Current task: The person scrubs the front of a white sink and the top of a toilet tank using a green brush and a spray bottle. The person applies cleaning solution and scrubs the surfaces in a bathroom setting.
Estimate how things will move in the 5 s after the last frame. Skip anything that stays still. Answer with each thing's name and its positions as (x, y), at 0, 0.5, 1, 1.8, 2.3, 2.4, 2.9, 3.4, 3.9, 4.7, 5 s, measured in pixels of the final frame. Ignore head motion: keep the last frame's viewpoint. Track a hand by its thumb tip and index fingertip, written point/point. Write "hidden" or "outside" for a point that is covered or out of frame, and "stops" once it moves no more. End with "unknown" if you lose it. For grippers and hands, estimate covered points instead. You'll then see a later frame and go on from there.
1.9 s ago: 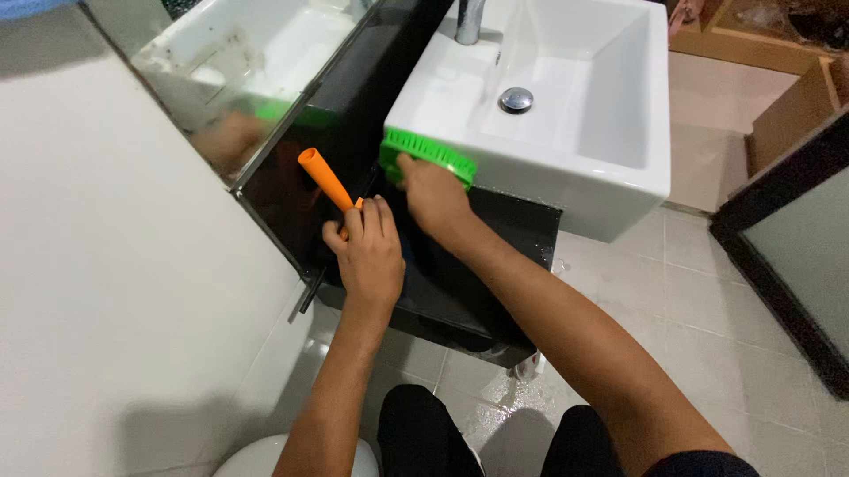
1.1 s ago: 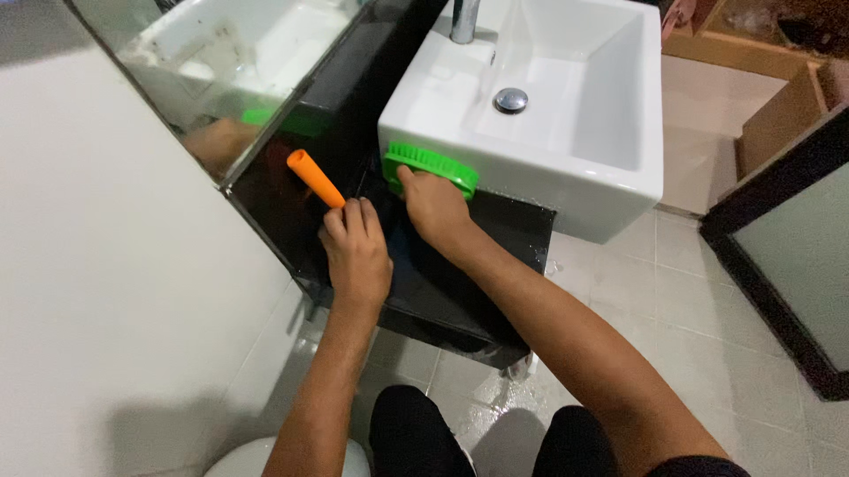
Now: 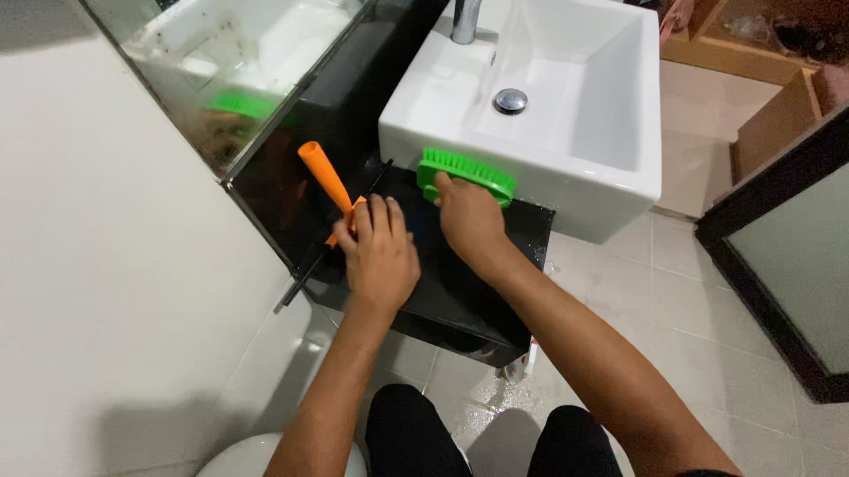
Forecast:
green scrub brush: (466, 179) (469, 168) (505, 190) (498, 173) (530, 191) (536, 180) (542, 196) (590, 198) (600, 195) (587, 216) (613, 218)
left hand: (406, 237)/(390, 199) (382, 228)/(389, 198) (380, 231)/(382, 203) (458, 250)/(451, 222) (460, 255)/(456, 233) (465, 262)/(462, 240) (488, 291)/(487, 250) (491, 299)/(495, 250) stops
right hand: (437, 198)/(441, 186) (440, 193)/(444, 183) (476, 212)/(481, 197) (468, 199)/(473, 192) (505, 215)/(506, 205) (510, 205)/(511, 195) (515, 219)/(514, 209) (570, 225)/(580, 212) (584, 224)/(586, 213) (572, 242)/(579, 237) (596, 244)/(603, 239)

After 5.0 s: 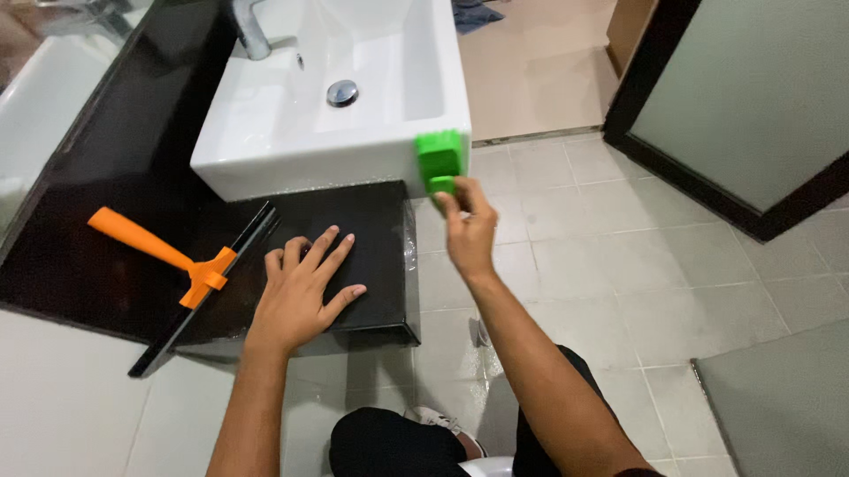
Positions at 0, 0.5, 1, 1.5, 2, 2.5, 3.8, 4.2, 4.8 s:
green scrub brush: (440, 162) (425, 167) (429, 179) (439, 187) (453, 179) (453, 164) (349, 166) (331, 170) (312, 168)
left hand: (360, 289)/(351, 239) (357, 287)/(349, 240) (355, 285)/(349, 239) (354, 284)/(349, 238) (356, 284)/(348, 239) (355, 284)/(349, 239) (351, 275)/(336, 241) (348, 272)/(333, 243) (350, 276)/(329, 265)
right hand: (438, 192)/(442, 184) (423, 197)/(426, 192) (429, 208)/(431, 204) (441, 213)/(441, 213) (453, 207)/(456, 206) (453, 192)/(454, 191) (336, 202)/(339, 196) (324, 205)/(330, 198) (288, 200)/(301, 193)

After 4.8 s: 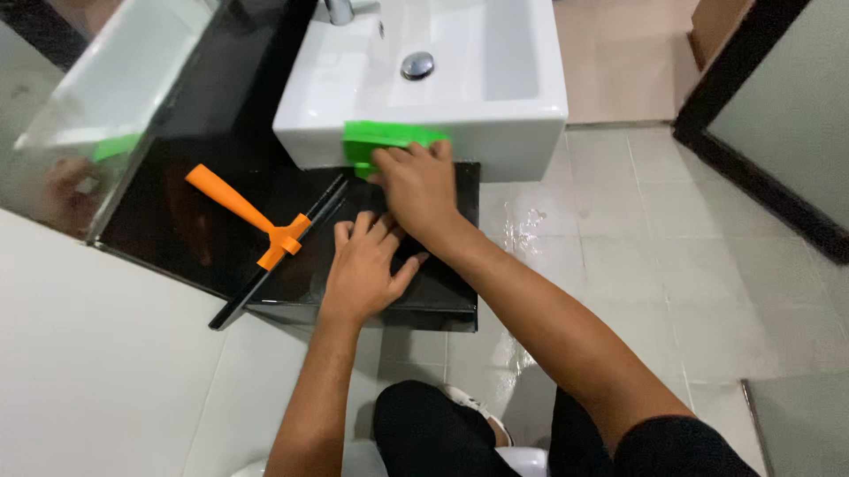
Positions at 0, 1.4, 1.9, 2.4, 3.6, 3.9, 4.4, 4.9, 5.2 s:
green scrub brush: (394, 143) (531, 141) (512, 150) (524, 166) (521, 160) (533, 134) (501, 138) (507, 149) (533, 145)
left hand: (425, 258)/(403, 245) (484, 267)/(469, 214) (487, 264)/(473, 211) stops
right hand: (368, 174)/(380, 168) (522, 170)/(527, 167) (505, 179)/(505, 176) (519, 195)/(524, 191) (518, 193)/(518, 187) (531, 167)/(522, 158) (493, 171)/(490, 166) (503, 179)/(499, 180) (542, 178)/(531, 172)

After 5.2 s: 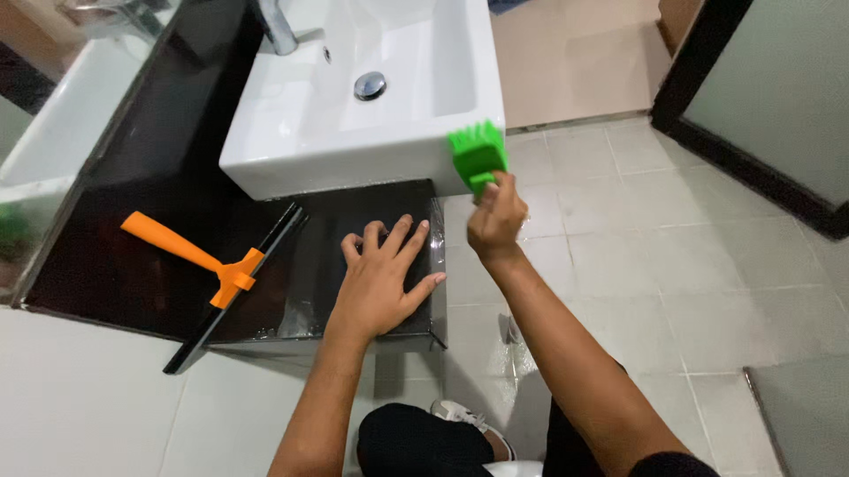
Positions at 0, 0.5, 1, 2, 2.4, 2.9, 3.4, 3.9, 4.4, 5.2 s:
green scrub brush: (479, 156) (460, 152) (459, 149) (516, 256) (517, 272) (505, 292) (503, 323) (504, 334) (500, 317) (523, 210)
spray bottle with white trigger and red nozzle: (509, 329) (509, 329) (509, 329) (509, 329) (509, 329) (509, 329) (550, 294) (553, 301) (566, 218) outside
left hand: (438, 278)/(425, 226) (439, 277)/(426, 228) (441, 277)/(427, 229) (446, 281)/(430, 230) (532, 295)/(514, 275) (511, 304)/(506, 289) (506, 326)/(505, 318) (501, 342)/(503, 328) (517, 326)/(502, 312) (539, 219)/(532, 220)
right hand: (491, 189)/(482, 183) (459, 182)/(456, 177) (462, 180)/(456, 175) (505, 278)/(516, 260) (520, 302)/(510, 274) (515, 305)/(512, 290) (525, 329)/(527, 319) (527, 345)/(528, 324) (527, 298)/(531, 267) (591, 168)/(544, 111)

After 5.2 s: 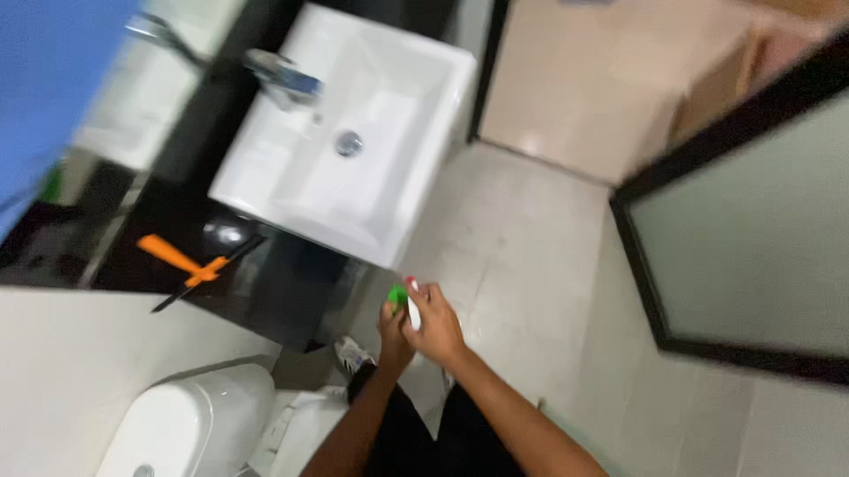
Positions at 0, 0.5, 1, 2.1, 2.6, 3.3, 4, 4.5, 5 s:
green scrub brush: (397, 297) (289, 405) outside outside outside outside outside outside outside
spray bottle with white trigger and red nozzle: (415, 310) (287, 419) outside outside outside outside outside outside outside
left hand: (401, 307)/(398, 305) (334, 391)/(304, 402) outside outside outside outside outside outside outside
right hand: (407, 323)/(402, 283) (273, 427)/(258, 400) outside outside outside outside outside outside outside

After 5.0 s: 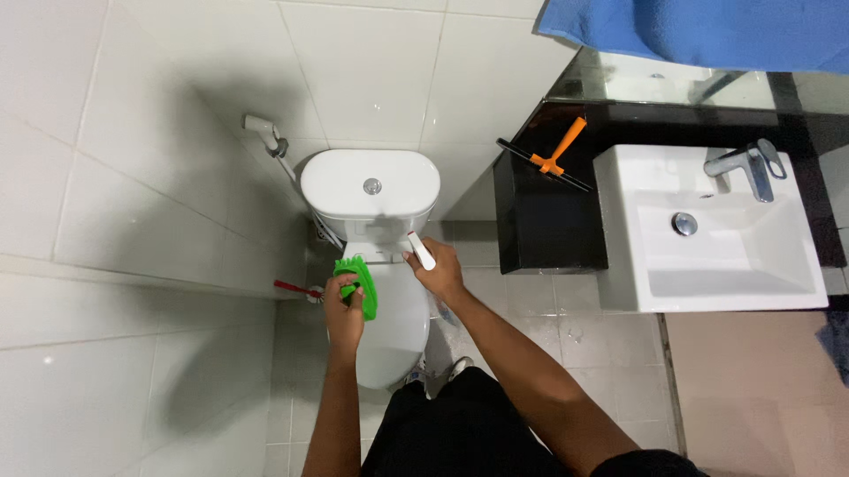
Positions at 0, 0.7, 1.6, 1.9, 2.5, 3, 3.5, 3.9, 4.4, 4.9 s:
green scrub brush: (356, 286) (369, 286) (376, 284) (375, 284) (357, 293) (353, 291) (392, 279) (451, 268) (515, 259) (549, 239)
spray bottle with white trigger and red nozzle: (427, 265) (446, 265) (447, 265) (438, 265) (411, 271) (428, 260) (460, 253) (498, 243) (548, 221) (575, 216)
left hand: (356, 286)/(354, 276) (370, 286)/(369, 275) (378, 285)/(377, 274) (376, 285)/(375, 274) (361, 292)/(358, 282) (354, 291)/(352, 281) (396, 278)/(390, 267) (453, 268)/(448, 256) (517, 270)/(517, 251) (549, 246)/(546, 232)
right hand: (407, 252)/(415, 256) (421, 255)/(433, 248) (423, 251)/(433, 253) (414, 253)/(424, 256) (385, 261)/(397, 264) (405, 247)/(416, 250) (433, 244)/(446, 242) (473, 237)/(485, 241) (530, 225)/(531, 200) (557, 228)/(564, 187)

